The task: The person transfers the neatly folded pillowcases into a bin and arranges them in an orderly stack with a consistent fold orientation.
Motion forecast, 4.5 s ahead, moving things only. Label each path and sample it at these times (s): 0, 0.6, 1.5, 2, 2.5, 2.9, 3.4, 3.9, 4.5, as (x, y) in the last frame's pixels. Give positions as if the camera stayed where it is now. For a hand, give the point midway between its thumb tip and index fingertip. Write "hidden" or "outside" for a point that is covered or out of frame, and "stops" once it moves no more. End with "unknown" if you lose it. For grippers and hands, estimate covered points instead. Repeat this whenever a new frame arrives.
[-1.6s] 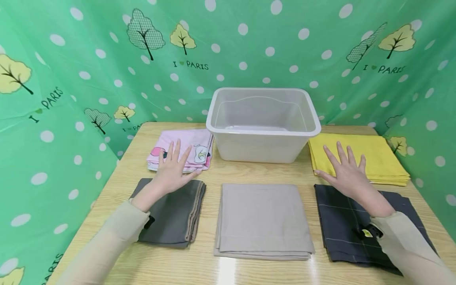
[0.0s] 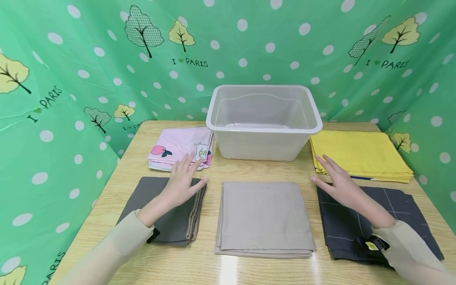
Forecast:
left hand: (202, 170) (208, 179) (217, 192) (218, 195) (219, 198) (218, 199) (222, 202) (223, 201) (222, 197)
right hand: (314, 167) (308, 176) (303, 191) (301, 194) (298, 196) (298, 196) (296, 198) stops

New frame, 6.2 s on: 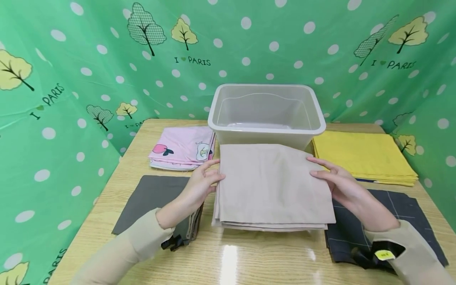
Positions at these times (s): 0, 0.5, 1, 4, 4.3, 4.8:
folded beige pillowcase: (274, 185) (277, 174) (279, 159) (274, 101) stops
left hand: (220, 168) (220, 154) (222, 140) (228, 83) (229, 83) (228, 87)
right hand: (309, 166) (315, 153) (316, 139) (305, 79) (305, 80) (303, 83)

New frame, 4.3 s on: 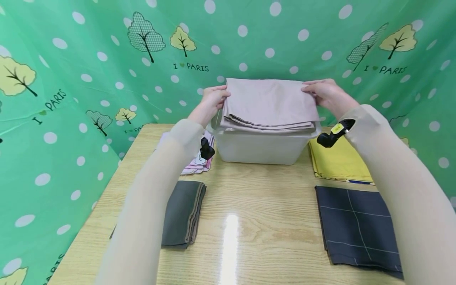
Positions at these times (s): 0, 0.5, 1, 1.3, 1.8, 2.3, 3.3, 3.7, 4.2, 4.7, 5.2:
folded beige pillowcase: (269, 105) (268, 107) (268, 111) (267, 113) (267, 111) (266, 111) (258, 128) stops
left hand: (227, 88) (226, 92) (227, 96) (227, 99) (227, 99) (226, 98) (236, 97) (245, 101) (258, 111) (270, 125) (285, 144)
right hand: (300, 85) (298, 88) (297, 92) (297, 96) (297, 94) (296, 93) (296, 96) (300, 100) (312, 110) (333, 118) (349, 133)

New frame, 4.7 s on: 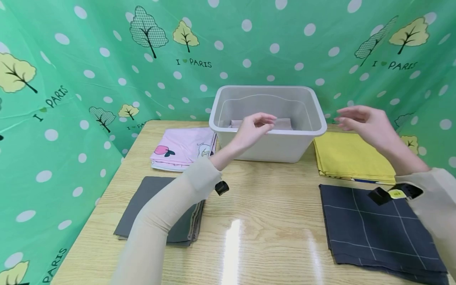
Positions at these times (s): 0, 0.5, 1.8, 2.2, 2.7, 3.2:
left hand: (273, 122) (288, 142) (315, 187) (320, 197) (324, 206) (327, 211)
right hand: (339, 115) (355, 130) (394, 171) (404, 183) (412, 194) (419, 200)

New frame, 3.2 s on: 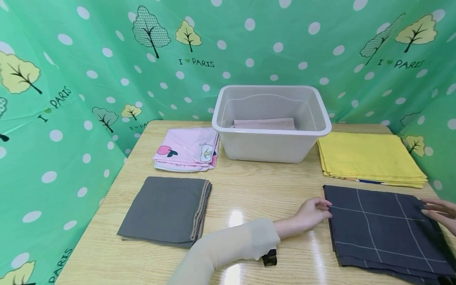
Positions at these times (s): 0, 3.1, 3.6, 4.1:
folded dark checked pillowcase: (385, 230) (382, 231) (375, 228) (364, 224)
left hand: (332, 212) (333, 214) (326, 209) (315, 204)

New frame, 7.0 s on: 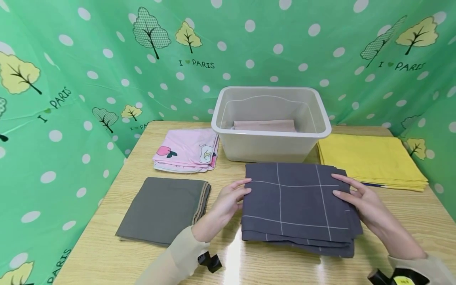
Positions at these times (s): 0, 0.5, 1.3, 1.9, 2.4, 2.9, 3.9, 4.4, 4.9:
folded dark checked pillowcase: (300, 205) (294, 204) (291, 197) (290, 183) (289, 168) (286, 152) (282, 130) (280, 121) (277, 112)
left hand: (248, 185) (242, 184) (234, 177) (232, 163) (232, 148) (232, 132) (233, 112) (234, 103) (233, 96)
right hand: (331, 183) (327, 181) (327, 172) (329, 159) (329, 143) (323, 127) (316, 107) (312, 98) (305, 92)

